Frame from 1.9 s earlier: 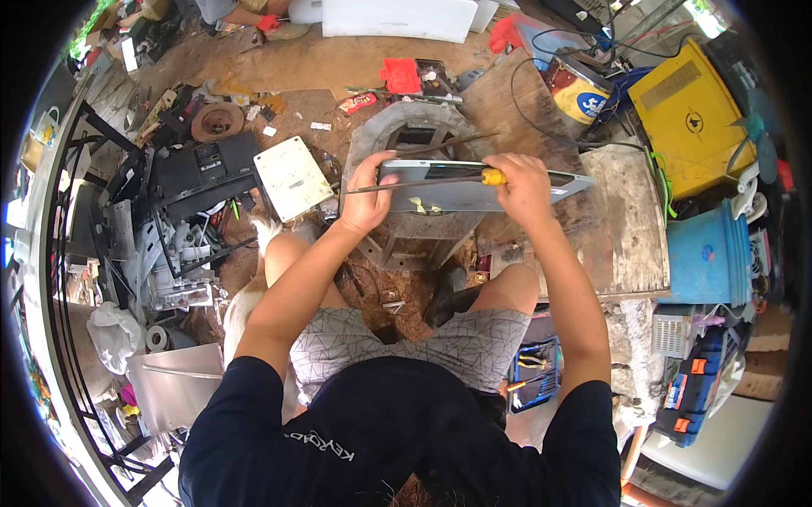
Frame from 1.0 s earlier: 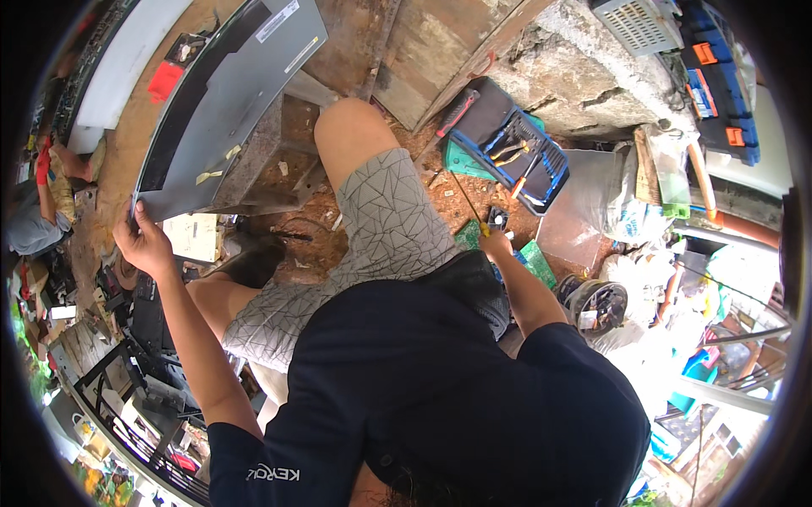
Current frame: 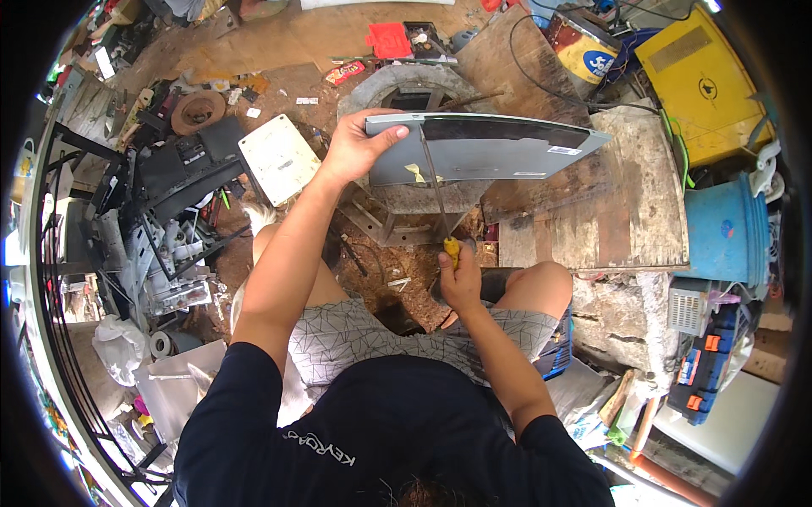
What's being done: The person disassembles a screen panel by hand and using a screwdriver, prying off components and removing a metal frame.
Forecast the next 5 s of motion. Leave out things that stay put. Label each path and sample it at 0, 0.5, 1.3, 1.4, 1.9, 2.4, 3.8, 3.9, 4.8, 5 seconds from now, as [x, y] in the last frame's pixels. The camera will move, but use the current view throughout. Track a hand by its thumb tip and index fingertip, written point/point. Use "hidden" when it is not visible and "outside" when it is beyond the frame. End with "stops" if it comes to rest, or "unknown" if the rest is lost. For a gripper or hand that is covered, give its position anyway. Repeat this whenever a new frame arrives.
grey LCD screen panel: [482, 148] [450, 140] [440, 173] [440, 171] [441, 169] [435, 167] stops
yellow-handled screwdriver: [441, 213] [441, 184] [430, 172] [428, 169] [410, 168] [405, 142] [419, 159] [420, 158] [414, 140] [418, 126]
black plastic film strip: [488, 129] [470, 91] [440, 120] [439, 120] [438, 119] [434, 117] stops
left hand: [405, 130]/[404, 119] [406, 99]/[396, 100] [366, 123]/[348, 130] [366, 129]/[343, 136] [366, 137]/[353, 146] [366, 137]/[354, 147] [362, 135]/[355, 146] stops
right hand: [441, 252]/[451, 241] [432, 222]/[454, 214] [459, 203]/[459, 176] [459, 199]/[456, 171] [435, 210]/[435, 180] [438, 162]/[439, 145] [442, 184]/[444, 171] [444, 184]/[447, 176] [451, 162]/[448, 140] [452, 124]/[449, 120]

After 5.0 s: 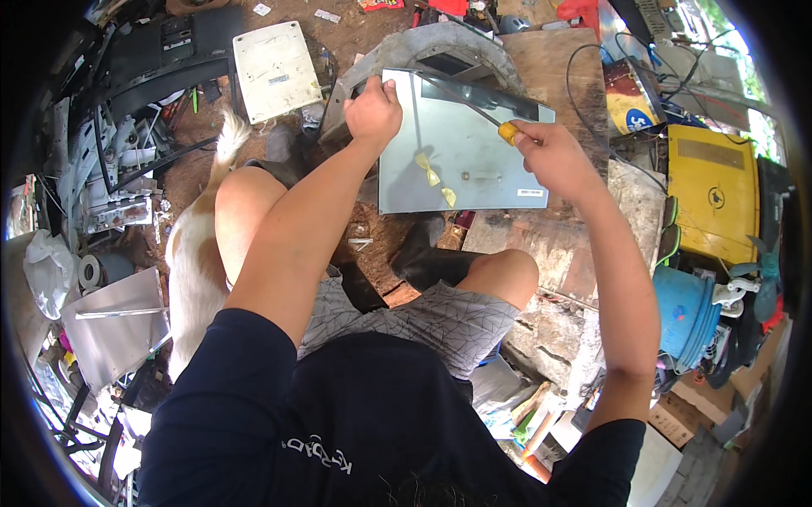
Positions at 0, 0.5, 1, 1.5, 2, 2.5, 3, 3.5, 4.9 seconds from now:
grey LCD screen panel: [463, 144] [466, 146] [466, 149] [480, 151] [548, 206] [603, 240] [606, 229] [603, 195] [591, 244]
yellow-handled screwdriver: [482, 114] [485, 85] [463, 12] [574, 8] [589, 158] [678, 230] [719, 246] [721, 213] [700, 300]
thin metal frame: hidden hidden hidden hidden hidden hidden [607, 235] [608, 201] [600, 251]
left hand: [391, 81]/[382, 91] [397, 85]/[384, 89] [392, 80]/[386, 89] [437, 68]/[432, 76] [601, 122]/[578, 121] [707, 190]/[668, 153] [720, 158]/[679, 129] [691, 71]/[656, 53] [600, 119]/[598, 97]
right hand: [524, 134]/[516, 124] [516, 86]/[518, 86] outside [609, 19]/[616, 4] [521, 206]/[560, 194] [639, 238]/[637, 226] [691, 243]/[690, 241] [706, 206]/[711, 197] [657, 296]/[674, 278]

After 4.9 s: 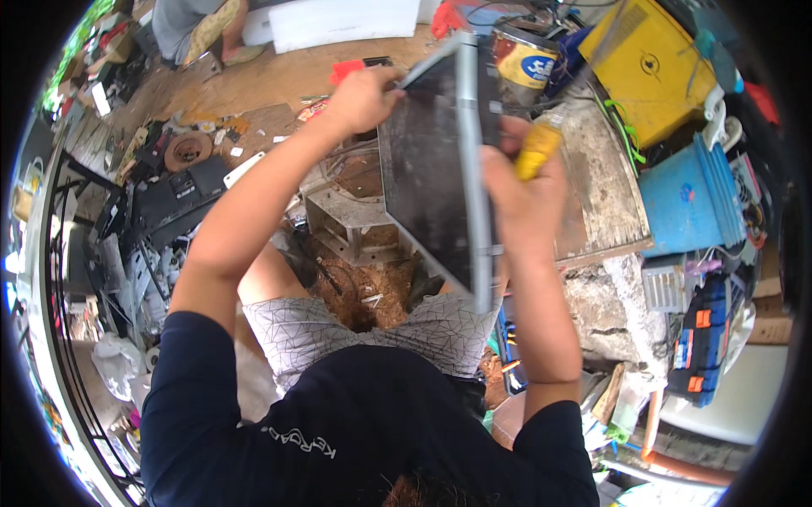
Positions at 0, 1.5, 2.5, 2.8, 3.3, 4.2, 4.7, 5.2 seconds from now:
grey LCD screen panel: [438, 171] [340, 174] [319, 198] [315, 204] [326, 201] [308, 197] [309, 199] [314, 196]
yellow-handled screwdriver: [558, 112] [484, 231] [444, 239] [440, 237] [451, 239] [443, 237] [441, 220] [441, 217]
black plastic film strip: hidden [379, 128] [347, 165] [339, 169] [348, 163] [338, 120] [336, 121] [343, 124]
left hand: [403, 90]/[398, 78] [241, 85]/[256, 93] [199, 165]/[224, 135] [197, 182]/[216, 149] [266, 194]/[270, 152] [259, 115]/[219, 138] [260, 117]/[215, 140] [267, 122]/[221, 139]
right hand: [478, 150]/[504, 125] [473, 262]/[492, 227] [490, 292]/[489, 257] [488, 291]/[486, 254] [490, 297]/[493, 267] [485, 291]/[486, 258] [487, 276]/[486, 239] [480, 282]/[482, 241]

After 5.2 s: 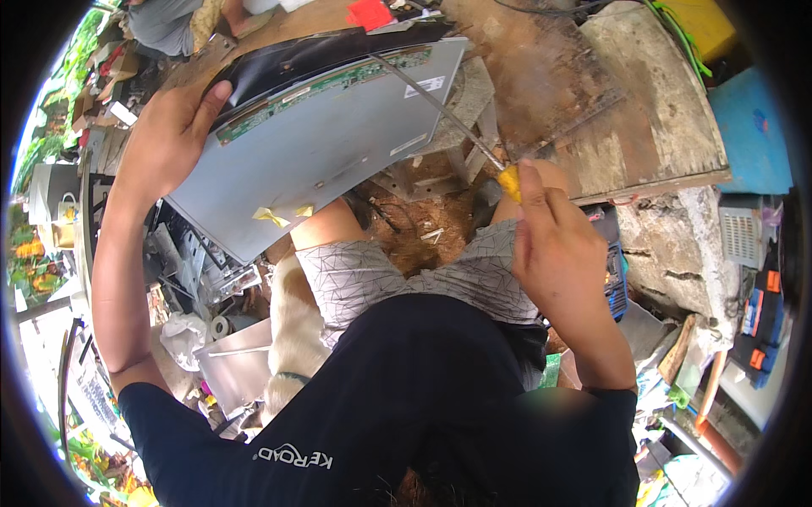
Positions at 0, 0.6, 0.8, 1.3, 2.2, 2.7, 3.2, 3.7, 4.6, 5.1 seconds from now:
grey LCD screen panel: [311, 139] [338, 140] [332, 145] [323, 136] [403, 226] [435, 213] [432, 201] [425, 215] [354, 162] [339, 70]
yellow-handled screwdriver: [469, 137] outside [519, 27] [542, 71] [559, 88] [589, 104] [580, 93] [570, 106] [538, 112] [534, 125]
thin metal frame: hidden hidden hidden hidden [244, 157] [155, 194] [175, 283] stops
black plastic film strip: [324, 55] [339, 63] [332, 57] [316, 63] [269, 59] [202, 227] [193, 302] [184, 308] hidden hidden
left hand: [229, 82]/[196, 114] [234, 89]/[193, 124] [235, 101]/[198, 130] [244, 100]/[217, 122] [214, 89]/[204, 103] [120, 191]/[131, 203] [219, 306]/[230, 300] [196, 318]/[217, 314] [264, 235]/[248, 229] [282, 38]/[271, 18]
right hand: [530, 217]/[525, 163] [563, 5]/[581, 11] [589, 48]/[584, 28] [523, 61]/[524, 63] [518, 97]/[519, 95] [545, 105]/[533, 100] [539, 97]/[526, 92] [533, 104]/[523, 98] [534, 88]/[526, 92] [516, 118]/[513, 114]

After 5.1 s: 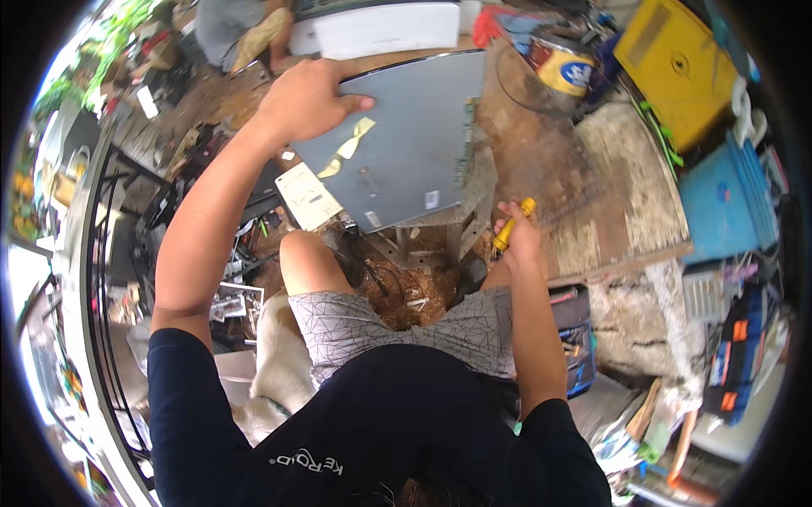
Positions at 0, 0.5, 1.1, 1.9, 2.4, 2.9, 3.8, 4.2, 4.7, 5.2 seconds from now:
grey LCD screen panel: [396, 139] [407, 134] [412, 131] [413, 133] [411, 132] [414, 134] [420, 134] [422, 135] [437, 131] [369, 138]
yellow-handled screwdriver: [525, 210] [539, 230] [540, 228] [544, 224] [543, 224] [541, 224] [543, 224] [544, 224] [546, 232] [549, 373]
left hand: [363, 99]/[353, 76] [385, 95]/[365, 78] [393, 111]/[370, 88] [391, 117]/[371, 93] [391, 117]/[367, 96] [388, 116]/[365, 96] [390, 117]/[365, 96] [388, 118]/[363, 99] [392, 116]/[370, 84] [322, 74]/[306, 47]
right hand: [511, 203]/[509, 199] [525, 233]/[525, 225] [529, 232]/[530, 227] [533, 231]/[533, 225] [532, 230]/[533, 225] [530, 230]/[530, 224] [529, 231]/[530, 225] [529, 231]/[530, 225] [531, 232]/[531, 227] [525, 374]/[530, 379]

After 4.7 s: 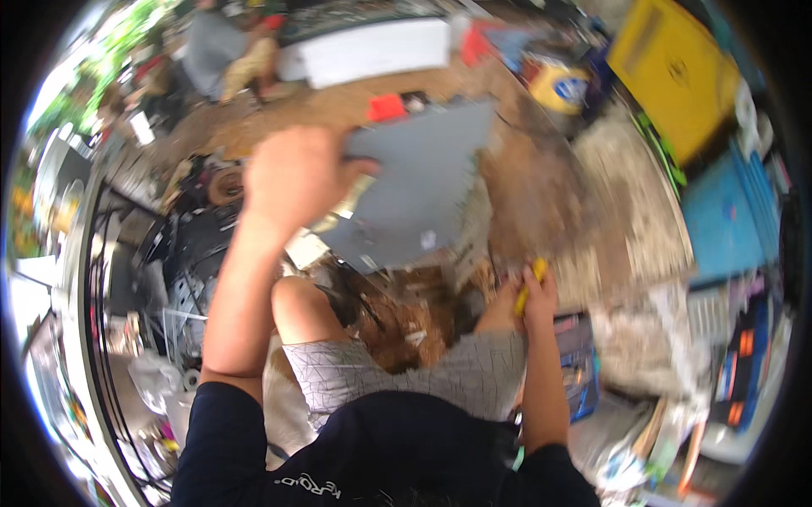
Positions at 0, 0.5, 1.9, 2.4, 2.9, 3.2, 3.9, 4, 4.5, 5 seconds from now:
grey LCD screen panel: [409, 181] [345, 183] [387, 191] [403, 201] [398, 207] [394, 209] [397, 204] [403, 203] [401, 190] [333, 192]
yellow-handled screwdriver: [538, 271] [549, 402] [553, 350] stops
yellow and black pliers: hidden [565, 371] hidden [542, 285] [536, 291] [533, 294] hidden hidden hidden hidden
left hand: [358, 170]/[332, 135] [283, 125]/[266, 94] [338, 171]/[310, 137] [358, 207]/[328, 183] [366, 209]/[332, 189] [361, 213]/[327, 195] [360, 203]/[332, 180] [364, 200]/[338, 174] [343, 175]/[317, 140] [243, 190]/[233, 173]
right hand: [524, 267]/[524, 260] [529, 400]/[534, 404] [564, 373]/[561, 384] [539, 293]/[538, 285] [536, 300]/[536, 290] [533, 297]/[532, 295] [556, 112]/[533, 100] [559, 228]/[555, 215] [494, 227]/[500, 204] [419, 188]/[421, 175]

